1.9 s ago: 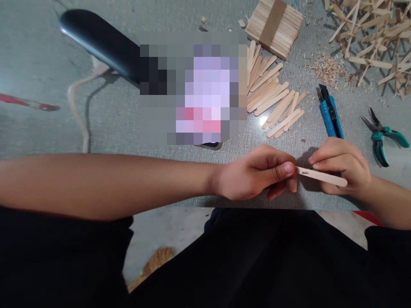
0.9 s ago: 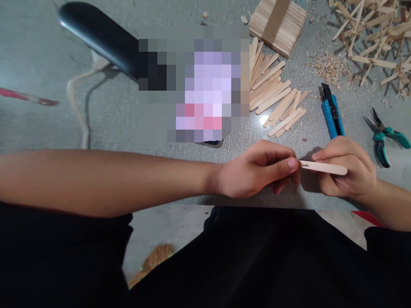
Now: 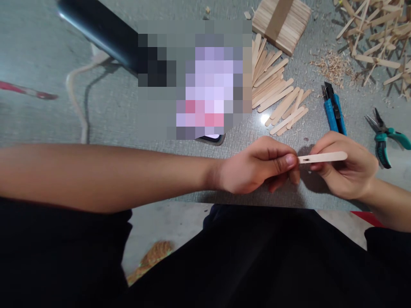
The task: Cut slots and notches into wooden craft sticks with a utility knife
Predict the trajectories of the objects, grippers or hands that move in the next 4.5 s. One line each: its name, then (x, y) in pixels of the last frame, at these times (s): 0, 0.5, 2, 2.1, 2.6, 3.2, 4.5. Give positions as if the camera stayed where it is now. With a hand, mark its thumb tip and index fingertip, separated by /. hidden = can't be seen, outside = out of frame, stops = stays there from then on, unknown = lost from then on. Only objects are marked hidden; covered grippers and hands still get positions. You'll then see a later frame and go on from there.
slotted wooden craft stick: (322, 157) (323, 161) (322, 177) (323, 171) (320, 172) (322, 177) (325, 174)
left hand: (322, 161)/(295, 187) (319, 165)/(292, 189) (322, 169)/(294, 190) (321, 166)/(294, 188) (316, 172)/(293, 190) (318, 174)/(291, 190) (319, 179)/(292, 193)
right hand: (307, 166)/(314, 172) (310, 166)/(312, 176) (308, 174)/(313, 182) (308, 169)/(313, 176) (316, 169)/(308, 172) (310, 173)/(310, 179) (316, 175)/(309, 176)

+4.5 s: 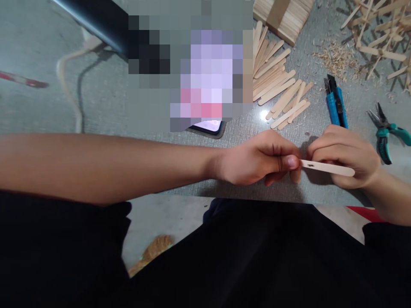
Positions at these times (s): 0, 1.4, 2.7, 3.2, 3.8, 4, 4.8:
slotted wooden craft stick: (327, 168) (317, 165) (323, 162) (320, 166) stops
left hand: (321, 172)/(292, 187) (314, 165)/(292, 179) (321, 161)/(292, 185) (322, 164)/(293, 186) stops
right hand: (317, 169)/(310, 170) (315, 164)/(311, 162) unknown

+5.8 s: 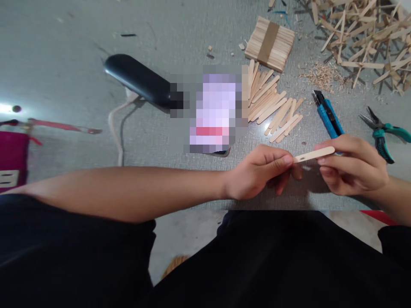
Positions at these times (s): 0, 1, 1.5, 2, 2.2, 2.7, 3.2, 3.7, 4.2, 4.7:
slotted wooden craft stick: (313, 155) (303, 151) (294, 154) (296, 160) (298, 164) (297, 163) (296, 162) (298, 173) (301, 182) (310, 151)
left hand: (310, 158)/(298, 183) (301, 173)/(307, 128) (307, 182)/(306, 133) (306, 188)/(310, 132) (304, 195)/(315, 137) (293, 189)/(317, 140) (291, 186)/(317, 140) (301, 196)/(319, 149) (311, 167)/(300, 165) (300, 143)/(289, 147)
right hand: (318, 169)/(317, 168) (310, 160)/(305, 159) (305, 166)/(303, 163) (305, 168)/(301, 166) (306, 171)/(299, 172) (299, 167)/(307, 165) (303, 166)/(308, 165) (301, 178)/(303, 177) (302, 176)/(305, 173) (304, 155)/(306, 149)

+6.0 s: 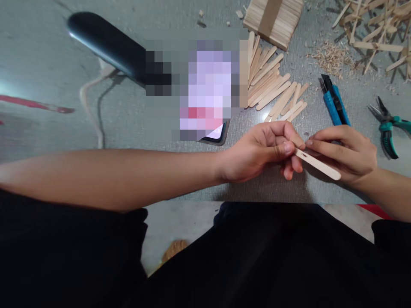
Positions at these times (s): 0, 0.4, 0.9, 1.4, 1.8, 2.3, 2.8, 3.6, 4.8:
slotted wooden craft stick: (317, 164) (317, 162) (319, 180) (318, 174) (322, 171) (321, 169) (321, 178) (319, 189) (319, 186)
left hand: (310, 147)/(296, 151) (310, 146)/(296, 151) (319, 158)/(292, 164) (318, 157)/(294, 171) (318, 157)/(293, 174) (314, 157)/(291, 172) (312, 161)/(291, 175) (321, 167)/(293, 181) (319, 168)/(295, 179)
right hand: (305, 155)/(305, 149) (306, 158)/(305, 151) (315, 174)/(306, 166) (307, 165)/(302, 162) (302, 169)/(306, 162) (311, 163)/(310, 160) (312, 166)/(307, 164) (313, 172)/(306, 169) (313, 170)/(305, 164)

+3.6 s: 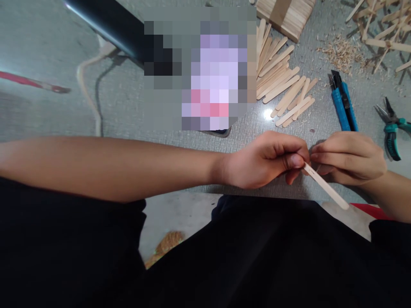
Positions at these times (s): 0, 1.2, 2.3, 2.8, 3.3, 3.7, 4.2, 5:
slotted wooden craft stick: (326, 186) (325, 183) (326, 179) (330, 167) (331, 171) (329, 174) (328, 175) (325, 180)
left hand: (333, 162)/(299, 177) (331, 163)/(300, 175) (318, 163)/(297, 174) (322, 157)/(297, 172) (328, 161)/(300, 176) (328, 160)/(298, 175) (325, 162)/(299, 176) (313, 166)/(295, 177)
right hand: (318, 169)/(311, 166) (319, 167)/(311, 161) (309, 166)/(308, 163) (310, 160)/(311, 158) (307, 166)/(315, 160) (320, 159)/(320, 158) (312, 169)/(312, 166) (311, 170)/(312, 170)

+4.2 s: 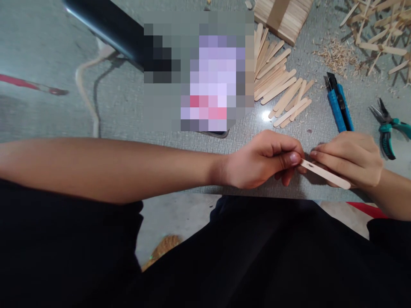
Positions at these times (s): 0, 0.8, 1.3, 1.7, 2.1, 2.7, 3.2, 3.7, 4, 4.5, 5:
slotted wooden craft stick: (325, 174) (322, 179) (320, 174) (323, 169) (323, 161) (323, 165) stops
left hand: (321, 161)/(297, 175) (310, 165)/(293, 176) (308, 161)/(294, 173) (318, 153)/(291, 170) (320, 152)/(295, 167) (318, 157)/(295, 171) (312, 156)/(294, 169) (308, 157)/(290, 169) (311, 156)/(291, 170) (315, 159)/(294, 167) (309, 161)/(294, 172)
right hand: (310, 168)/(310, 165) (308, 170)/(309, 169) (303, 167)/(307, 166) (312, 166)/(312, 167) (312, 159)/(309, 160) (317, 165)/(310, 170) (310, 167)/(310, 163) (312, 164)/(313, 169) (310, 162)/(314, 167) (312, 164)/(308, 167) (313, 168)/(311, 172)

